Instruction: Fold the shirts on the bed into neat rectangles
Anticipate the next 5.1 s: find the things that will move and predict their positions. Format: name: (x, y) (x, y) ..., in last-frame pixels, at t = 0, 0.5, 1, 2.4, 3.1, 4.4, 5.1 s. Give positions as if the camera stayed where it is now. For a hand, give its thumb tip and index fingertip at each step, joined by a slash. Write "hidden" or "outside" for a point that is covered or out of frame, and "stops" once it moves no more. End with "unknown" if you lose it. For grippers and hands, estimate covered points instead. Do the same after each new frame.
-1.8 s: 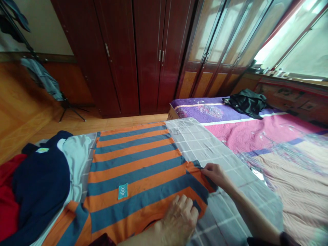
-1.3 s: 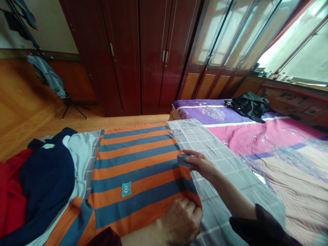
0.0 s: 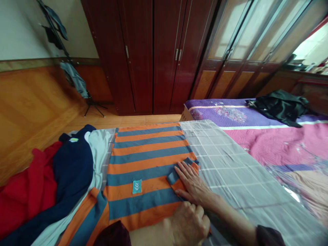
orange and blue striped T-shirt: (149, 171) (150, 172) (150, 172) (154, 170) (155, 168) (152, 168) (152, 171)
left hand: (200, 225)/(202, 224) (141, 210)/(140, 206) outside outside/(118, 241) (107, 191)/(121, 169) (121, 186)/(124, 173) outside
right hand: (177, 184)/(176, 163) (155, 194)/(150, 176) outside/(113, 245) (146, 189)/(139, 180) (131, 183)/(131, 186) (129, 207)/(120, 193) (195, 245)/(173, 232)

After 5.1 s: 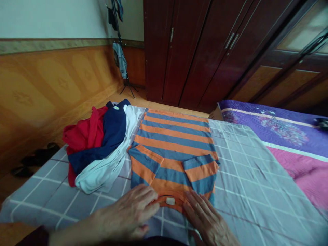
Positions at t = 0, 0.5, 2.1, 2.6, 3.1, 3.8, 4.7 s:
orange and blue striped T-shirt: (174, 152) (175, 153) (181, 157) (180, 146) (174, 133) (177, 131) (178, 158)
left hand: (150, 218)/(161, 205) (137, 210)/(153, 213) (133, 190)/(148, 186) (154, 150)/(158, 153) (165, 110)/(164, 111) (143, 139)/(152, 137) (174, 156)/(176, 150)
right hand: (197, 226)/(181, 205) (206, 227)/(198, 229) (236, 212)/(223, 198) (218, 167)/(212, 171) unknown

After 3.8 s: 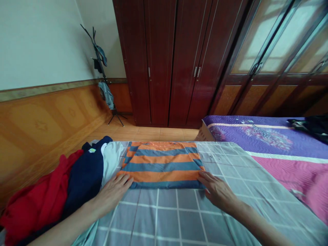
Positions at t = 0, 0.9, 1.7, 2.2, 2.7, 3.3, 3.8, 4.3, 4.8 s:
orange and blue striped T-shirt: (162, 165) (165, 210) (165, 210) (165, 210) (165, 210) (165, 210) (162, 217) (160, 225) (160, 225)
left hand: (121, 188)/(134, 180) (157, 210)/(161, 197) (173, 219)/(169, 187) (150, 186)/(147, 169) outside/(186, 216) (166, 223)/(180, 219) (168, 236)/(173, 236) outside/(186, 225) outside/(186, 222)
right hand: (208, 187)/(197, 181) (186, 215)/(179, 198) (172, 190)/(171, 174) (176, 184)/(178, 168) (178, 182)/(178, 167) (179, 186)/(178, 172) outside outside (190, 235)/(191, 204)

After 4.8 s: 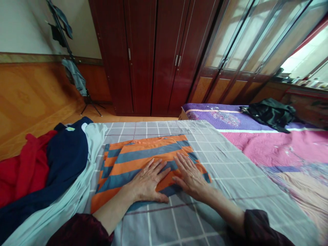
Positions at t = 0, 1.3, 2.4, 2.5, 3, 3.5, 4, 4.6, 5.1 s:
orange and blue striped T-shirt: (151, 165) (151, 165) (161, 167) (161, 166) (160, 166) (160, 166) (160, 166) (158, 167) (151, 165)
left hand: (169, 205)/(172, 170) (122, 174)/(119, 158) (92, 211)/(86, 222) (92, 209)/(85, 220) (104, 199)/(108, 187) (124, 211)/(119, 182) (142, 191)/(138, 165) (131, 172)/(134, 162) (129, 171)/(133, 161)
right hand: (174, 177)/(175, 159) (171, 160)/(173, 147) (172, 161)/(171, 149) (172, 161)/(171, 149) (172, 161)/(172, 149) (172, 160)/(172, 148) (180, 152)/(181, 143) (194, 164)/(201, 167) (187, 157)/(184, 159)

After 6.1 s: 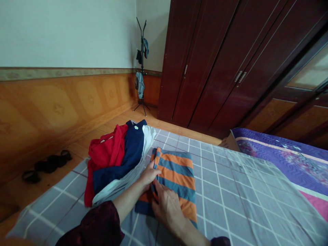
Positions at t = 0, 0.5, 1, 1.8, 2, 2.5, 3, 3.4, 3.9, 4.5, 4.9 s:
left hand: (161, 173)/(164, 160) (156, 173)/(157, 158) (154, 173)/(154, 158) (150, 185)/(159, 172) (181, 213)/(185, 214) (190, 227)/(187, 226) (188, 235)/(182, 230) (191, 229)/(188, 228) (190, 225)/(186, 225) (164, 200)/(162, 203) (161, 197)/(158, 199)
right hand: (157, 199)/(152, 184) (154, 209)/(145, 195) unknown

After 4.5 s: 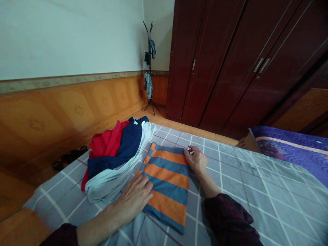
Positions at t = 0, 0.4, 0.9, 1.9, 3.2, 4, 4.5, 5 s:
orange and blue striped T-shirt: (165, 182) (165, 182) (165, 182) (165, 182) (165, 182) (165, 182) (157, 183) (198, 192)
left hand: (151, 193)/(149, 196) (149, 189)/(147, 191) (181, 240)/(176, 234) (170, 181)/(166, 160) (167, 226)/(170, 191) (153, 157)/(155, 147) unknown
right hand: (186, 149)/(187, 147) (163, 164)/(165, 154) (167, 160)/(167, 154) (172, 157)/(171, 150) (173, 158)/(177, 150) (185, 168)/(189, 159) (171, 215)/(169, 212) outside/(237, 240)

